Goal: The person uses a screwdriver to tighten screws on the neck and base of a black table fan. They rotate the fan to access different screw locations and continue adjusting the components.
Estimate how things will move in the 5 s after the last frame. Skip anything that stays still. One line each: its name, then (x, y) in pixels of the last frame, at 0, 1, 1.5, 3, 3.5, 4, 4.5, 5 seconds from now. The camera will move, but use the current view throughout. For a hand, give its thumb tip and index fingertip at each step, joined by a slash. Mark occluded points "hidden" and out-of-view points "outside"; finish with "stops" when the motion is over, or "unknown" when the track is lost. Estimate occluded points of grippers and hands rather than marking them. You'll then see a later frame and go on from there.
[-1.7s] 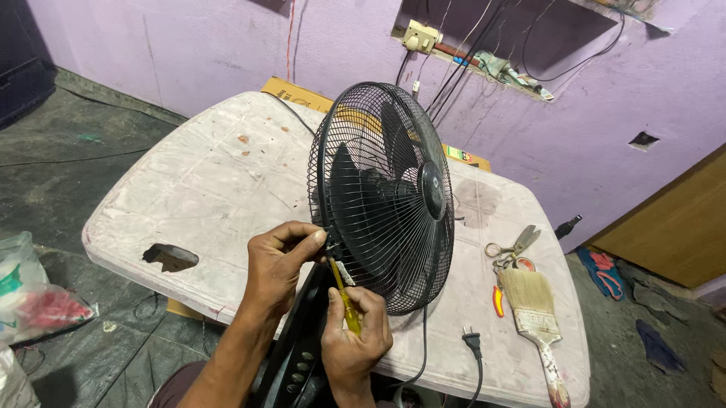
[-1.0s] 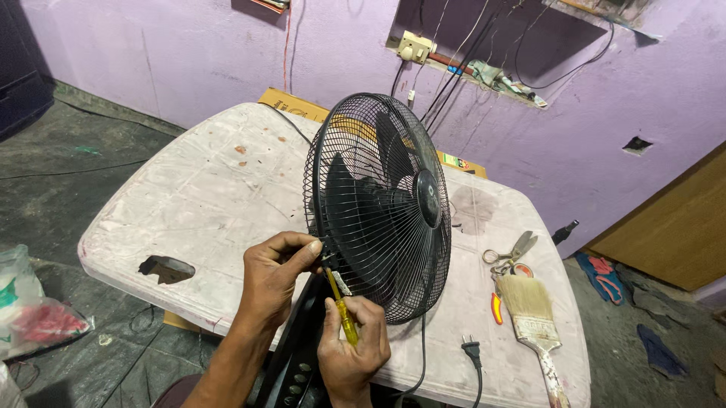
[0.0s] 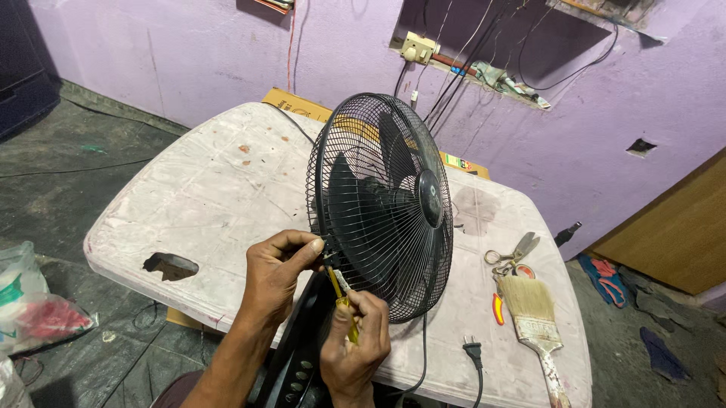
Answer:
left hand: (319, 244)/(322, 242) (320, 244)/(323, 243) (319, 246)/(323, 243) (298, 268)/(321, 237) (297, 274)/(323, 241) (298, 271)/(323, 240) (321, 265)/(322, 241) (329, 267)/(326, 244)

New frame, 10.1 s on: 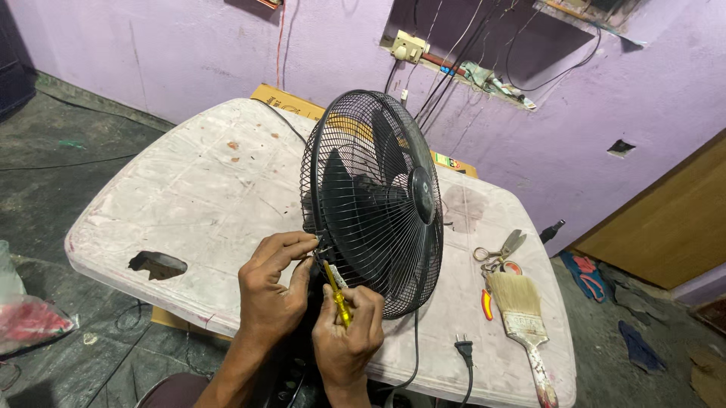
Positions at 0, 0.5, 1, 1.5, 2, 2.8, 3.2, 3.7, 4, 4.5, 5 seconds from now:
left hand: (309, 259)/(315, 241) (309, 259)/(314, 239) (307, 259)/(314, 240) (308, 261)/(313, 240) (305, 266)/(317, 238) (298, 270)/(316, 236) (295, 271)/(316, 238) stops
right hand: (327, 288)/(347, 290) (326, 288)/(340, 288) (327, 289)/(344, 285) (323, 288)/(343, 291) (327, 288)/(341, 286) (327, 290)/(338, 284) (320, 289)/(341, 290) (329, 290)/(336, 287) (318, 292)/(342, 287) (329, 293)/(328, 285) (322, 292)/(336, 283)

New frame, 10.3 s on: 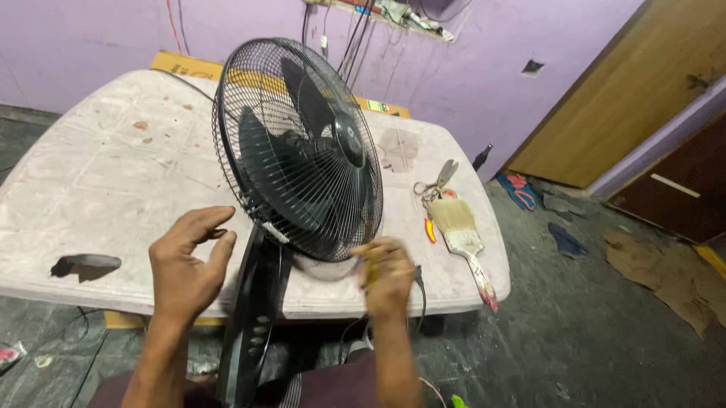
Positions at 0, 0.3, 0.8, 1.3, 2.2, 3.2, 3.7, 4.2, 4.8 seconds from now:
black table fan: (289, 176) (289, 176) (286, 181) (282, 182) (291, 152) (296, 138) (295, 138) (280, 138) (269, 144)
yellow screwdriver: (370, 267) (429, 251) (393, 243) (388, 255) (388, 255) (416, 233) (388, 282) (255, 324) (223, 308)
black power cord with two-pin plug: (419, 275) (416, 275) (412, 275) (408, 275) (414, 271) hidden hidden (384, 286) (384, 286)
left hand: (229, 233)/(229, 209) (217, 274)/(211, 265) (228, 372)/(236, 344) (232, 347)/(257, 337) (218, 281)/(267, 272) (216, 278)/(229, 202) (261, 284)/(238, 204) (262, 273)/(230, 199) (262, 277)/(231, 202)
right hand: (386, 245)/(374, 244) (426, 258)/(429, 256) (386, 263)/(389, 253) (404, 279)/(418, 271) (403, 273)/(422, 273) (419, 243)/(421, 231) (408, 284)/(408, 272) (271, 333)/(295, 321) (243, 299)/(262, 277)

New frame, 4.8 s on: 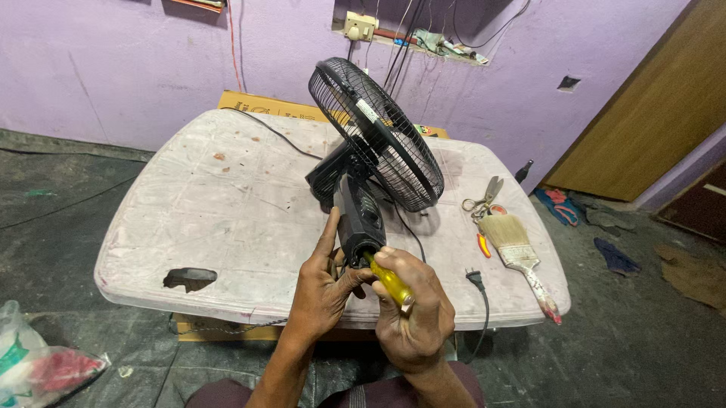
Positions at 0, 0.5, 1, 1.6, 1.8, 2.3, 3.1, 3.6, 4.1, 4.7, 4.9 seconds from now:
black table fan: (368, 159) (367, 156) (362, 140) (345, 114) (350, 122) (350, 121) (347, 122) (354, 129) (370, 145) (380, 148) (377, 146)
yellow screwdriver: (387, 279) (380, 277) (359, 186) (326, 155) (353, 158) (354, 157) (357, 162) (364, 180) (399, 224) (451, 283) (409, 242)
left hand: (371, 271)/(335, 209) (368, 258)/(332, 201) (358, 209)/(319, 160) (379, 228)/(320, 172) (385, 239)/(333, 176) (390, 247)/(344, 184) (389, 247)/(340, 182) (391, 243)/(340, 189) (394, 242)/(342, 207) (385, 240)/(349, 203) (378, 239)/(347, 200)
right hand: (372, 284)/(398, 261) (373, 280)/(394, 282) (364, 183)/(371, 162) (347, 156)/(321, 129) (367, 158)/(354, 133) (360, 161)/(345, 128) (366, 160)/(359, 132) (380, 182)/(378, 168) (407, 227)/(416, 217) (437, 289)/(483, 300) (408, 256)/(418, 254)

